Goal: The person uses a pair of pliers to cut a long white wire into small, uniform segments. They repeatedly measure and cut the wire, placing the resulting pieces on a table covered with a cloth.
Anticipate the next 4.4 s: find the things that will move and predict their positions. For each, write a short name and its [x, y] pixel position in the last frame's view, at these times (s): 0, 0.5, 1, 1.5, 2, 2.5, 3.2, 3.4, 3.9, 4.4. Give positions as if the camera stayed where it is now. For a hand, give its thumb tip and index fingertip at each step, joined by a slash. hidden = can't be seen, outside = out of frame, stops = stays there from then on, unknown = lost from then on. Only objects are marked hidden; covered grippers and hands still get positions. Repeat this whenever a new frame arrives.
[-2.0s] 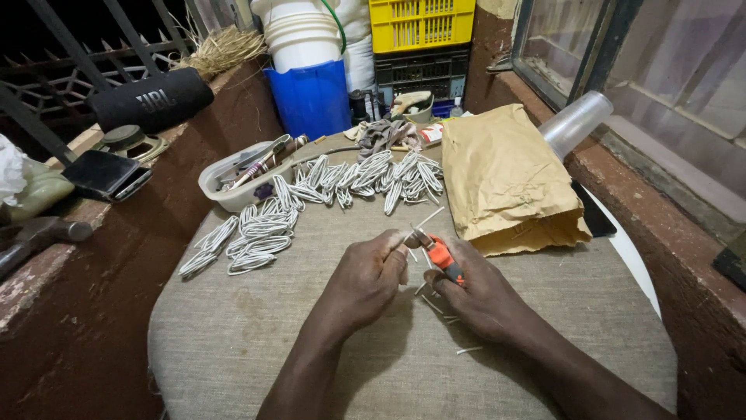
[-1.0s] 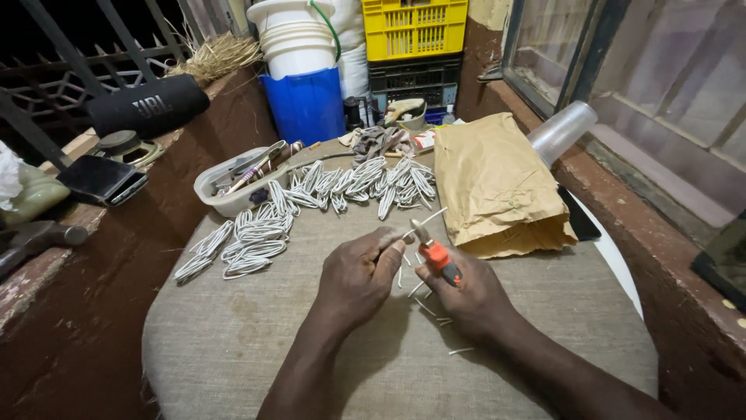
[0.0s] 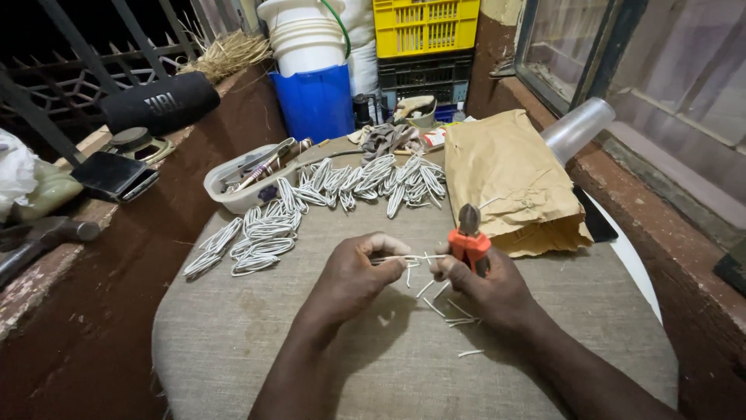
orange-handled cutting pliers: [470, 244] [452, 252] [488, 240] [479, 246] [543, 226] [536, 214] [533, 211] [550, 214] [472, 241] [529, 215]
long white wire: [408, 258] [406, 237] [409, 231] [412, 231] [451, 235] [460, 238] [456, 254] [446, 233] [389, 229] [419, 220]
left hand: [401, 268]/[410, 256] [402, 229]/[410, 228] [399, 246]/[416, 254] [385, 229]/[402, 214] [429, 250]/[436, 235] [434, 264]/[439, 236] [459, 289]/[462, 249] [414, 262]/[421, 258] [334, 217]/[361, 229] [388, 234]/[401, 243]
right hand: [439, 268]/[438, 263] [427, 272]/[433, 278] [446, 254]/[446, 263] [444, 257]/[441, 268] [492, 224]/[498, 234] [494, 217]/[495, 230] [499, 217]/[495, 229] [513, 209]/[516, 219] [440, 259]/[438, 269] [490, 222]/[490, 230]

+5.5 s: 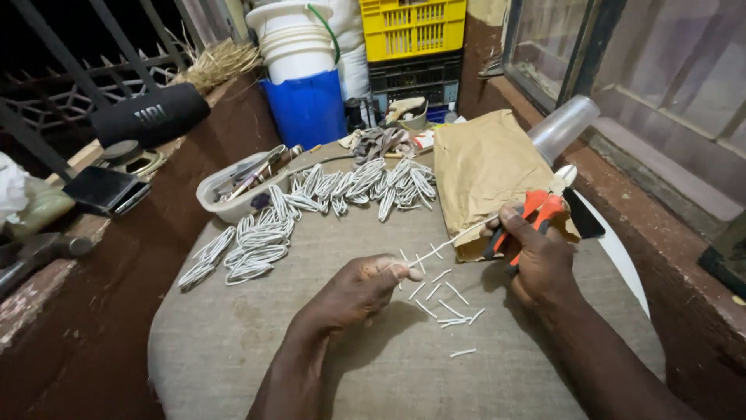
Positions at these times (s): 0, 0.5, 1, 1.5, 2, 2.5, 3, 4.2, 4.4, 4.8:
orange-handled cutting pliers: [541, 207] [541, 205] [470, 229] [432, 258] [427, 258] [418, 261] [415, 262] [435, 253] stops
long white wire: [436, 251] [436, 255] [413, 242] [387, 268] [381, 240] [380, 236] [384, 241] [392, 234] [392, 236] [382, 233]
left hand: [403, 267]/[417, 280] [407, 275]/[404, 297] [395, 254]/[399, 246] [377, 273]/[375, 285] [375, 247]/[376, 262] [377, 240]/[385, 248] [382, 242]/[391, 252] [382, 243]/[392, 238] [387, 244]/[400, 235] [374, 243]/[395, 235]
right hand: [505, 207]/[506, 213] [504, 209]/[507, 211] [446, 242]/[433, 261] [418, 279]/[420, 273] [414, 280]/[442, 302] [416, 284]/[436, 299] [415, 283]/[410, 291] [422, 274]/[417, 257] [422, 276]/[423, 290] [430, 277]/[428, 278]

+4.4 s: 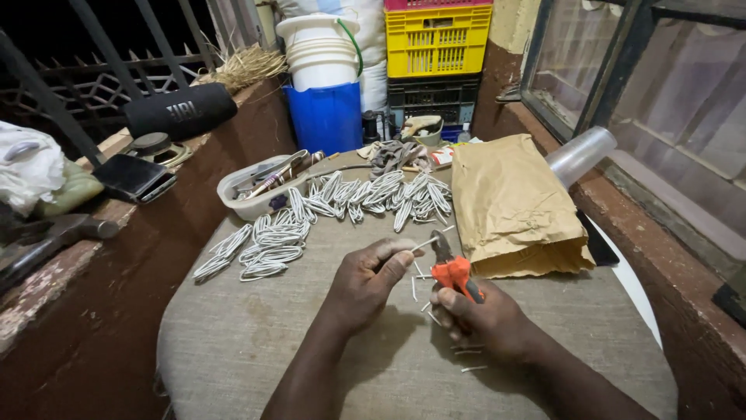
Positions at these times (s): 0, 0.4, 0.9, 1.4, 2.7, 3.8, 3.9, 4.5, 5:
left hand: [408, 256]/[420, 248] [395, 254]/[415, 248] [411, 261]/[427, 258] [411, 261]/[422, 267] [407, 256]/[425, 264] [409, 260]/[416, 274] [411, 260]/[407, 277] [403, 266]/[429, 262] [417, 262]/[427, 277]
right hand: [439, 291]/[439, 305] [445, 293]/[441, 294] [439, 300]/[436, 287] [428, 297]/[434, 295] [453, 306]/[446, 298] [441, 284]/[449, 291] [443, 281]/[449, 292] [440, 292]/[436, 294] [456, 306]/[441, 287]

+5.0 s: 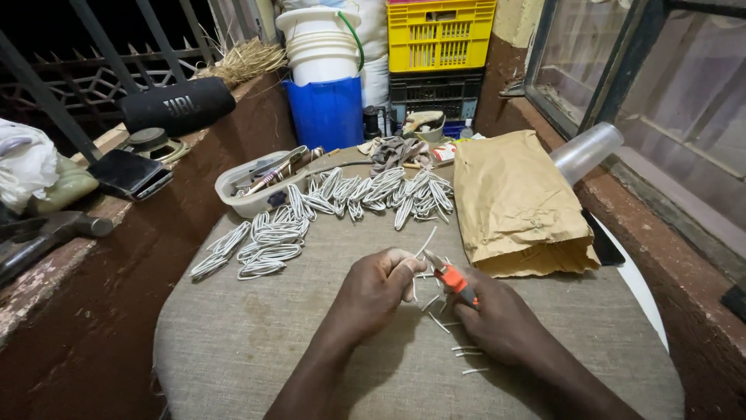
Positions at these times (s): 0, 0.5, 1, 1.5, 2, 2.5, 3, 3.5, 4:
left hand: [418, 261]/[428, 277] [423, 271]/[427, 287] [413, 268]/[423, 279] [421, 264]/[435, 277] [409, 265]/[433, 269] [421, 270]/[428, 274] [410, 272]/[432, 278] [420, 270]/[433, 275] [403, 262]/[411, 267]
right hand: [458, 306]/[443, 286] [443, 306]/[431, 290] [437, 295]/[442, 295] [447, 283]/[451, 307] [452, 291]/[451, 298] [439, 299]/[436, 275] [442, 298]/[445, 292] [432, 296]/[429, 284] [453, 305]/[420, 326]

